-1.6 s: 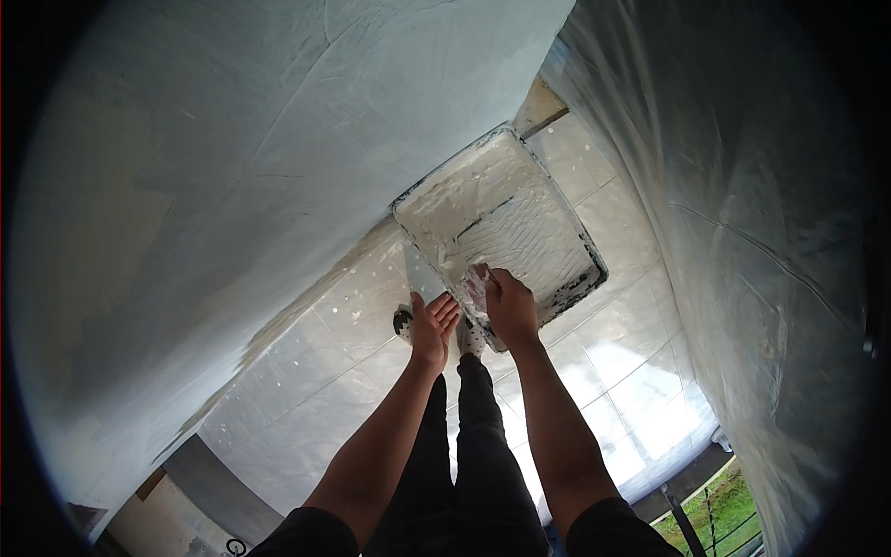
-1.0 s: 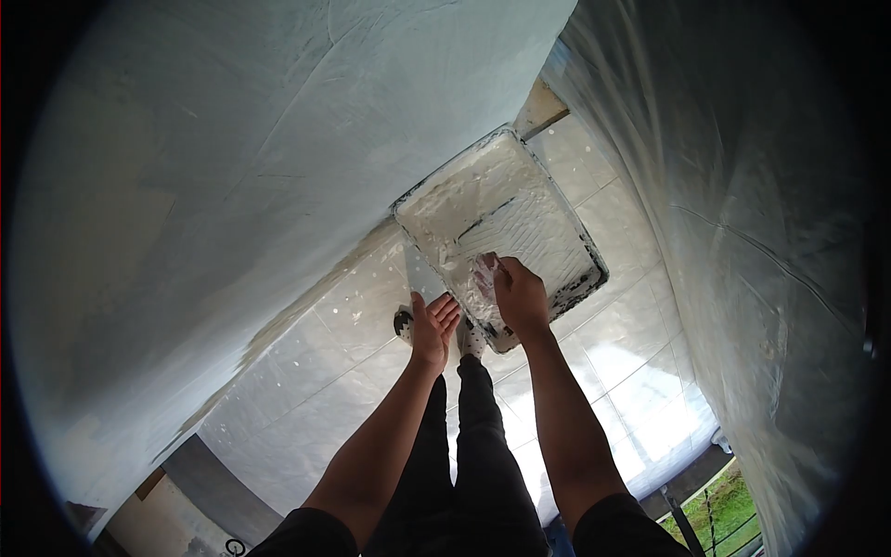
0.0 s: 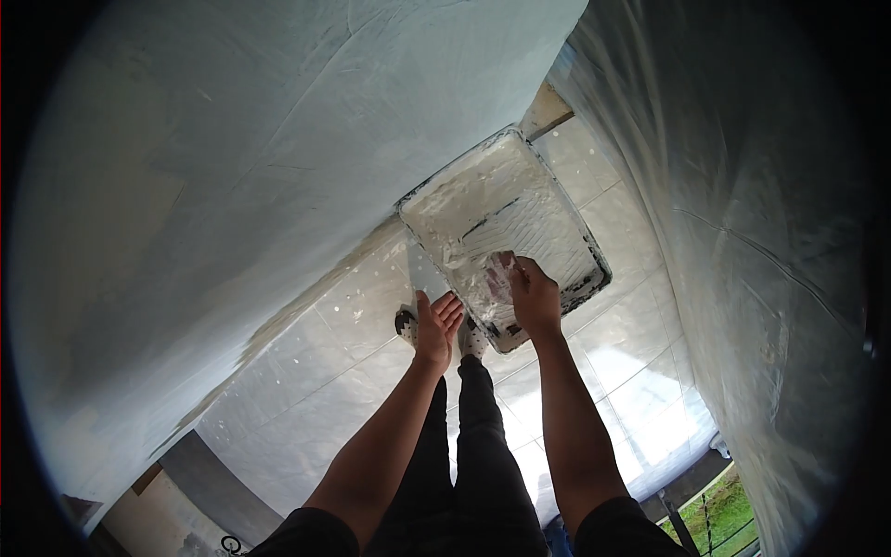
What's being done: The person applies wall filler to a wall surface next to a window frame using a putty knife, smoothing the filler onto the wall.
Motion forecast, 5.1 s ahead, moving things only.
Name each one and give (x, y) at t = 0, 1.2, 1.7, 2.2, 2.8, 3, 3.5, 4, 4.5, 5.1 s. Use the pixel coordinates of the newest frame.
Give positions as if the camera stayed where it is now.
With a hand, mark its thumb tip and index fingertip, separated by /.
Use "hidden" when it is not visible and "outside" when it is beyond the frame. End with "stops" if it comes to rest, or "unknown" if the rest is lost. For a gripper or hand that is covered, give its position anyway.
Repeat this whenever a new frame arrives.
red plastic putty scraper: (500, 276) (490, 292) (483, 289) (477, 289) (485, 295) (469, 311) (494, 349) (469, 334) (504, 312) (481, 285)
left hand: (415, 293)/(452, 295) (415, 292)/(453, 296) (414, 293)/(453, 296) (414, 294)/(453, 296) (410, 291)/(452, 294) (402, 289)/(450, 294) (395, 285)/(453, 293) (391, 283)/(455, 293) (395, 287)/(453, 293) (400, 290)/(452, 295)
right hand: (517, 273)/(517, 263) (505, 288)/(506, 275) (498, 289)/(498, 275) (494, 287)/(494, 273) (498, 304)/(498, 286) (477, 328)/(473, 311) (496, 361)/(500, 351) (462, 352)/(469, 346) (523, 317)/(525, 312) (495, 273)/(499, 275)

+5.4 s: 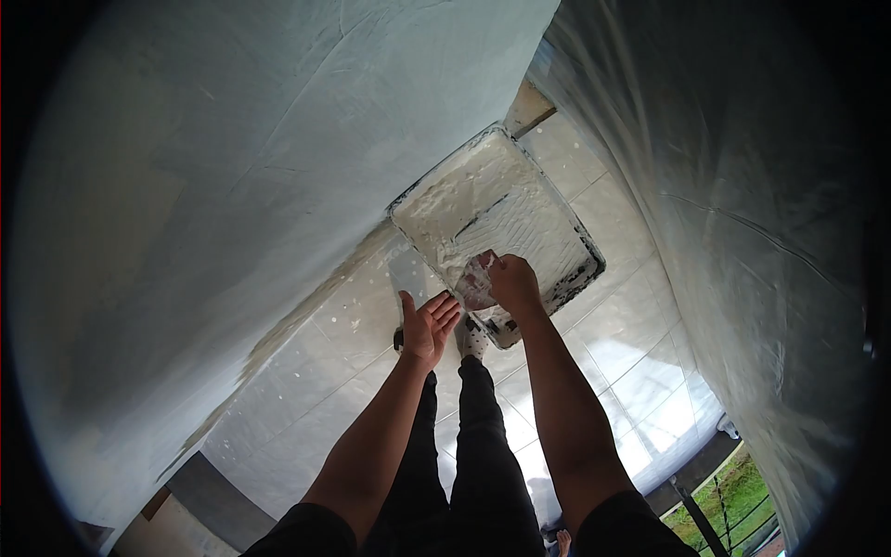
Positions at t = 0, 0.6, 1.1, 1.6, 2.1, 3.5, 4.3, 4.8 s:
red plastic putty scraper: (477, 281) (527, 355) hidden hidden hidden hidden hidden hidden
left hand: (399, 292)/(448, 295) (336, 363)/(414, 330) unknown
right hand: (495, 265)/(497, 270) (569, 359)/(541, 313) unknown

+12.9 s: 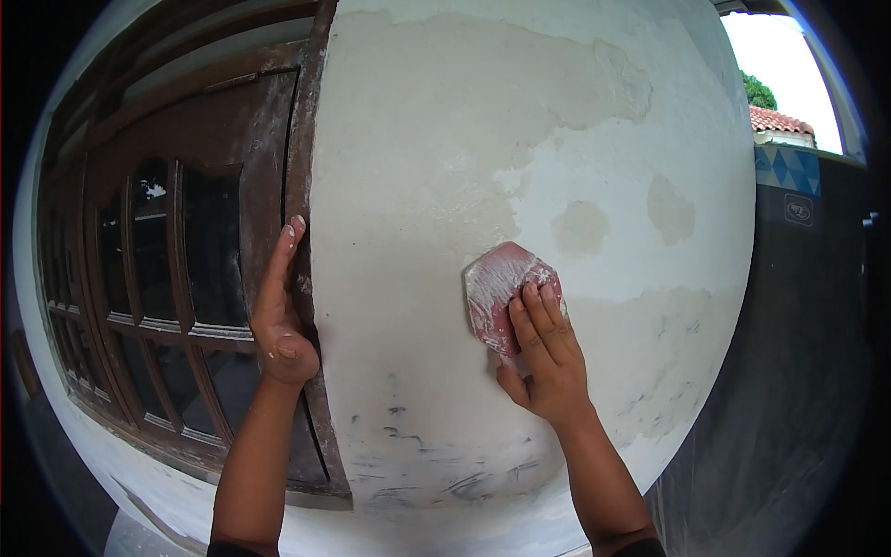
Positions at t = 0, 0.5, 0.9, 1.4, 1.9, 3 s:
red plastic putty scraper: (510, 297) (522, 280) (523, 284) (510, 276) (498, 253) (498, 263)
right hand: (506, 352)/(514, 299) (517, 337)/(526, 285) (519, 338)/(521, 284) (510, 332)/(507, 277) (500, 316)/(500, 261) (497, 319)/(497, 268)

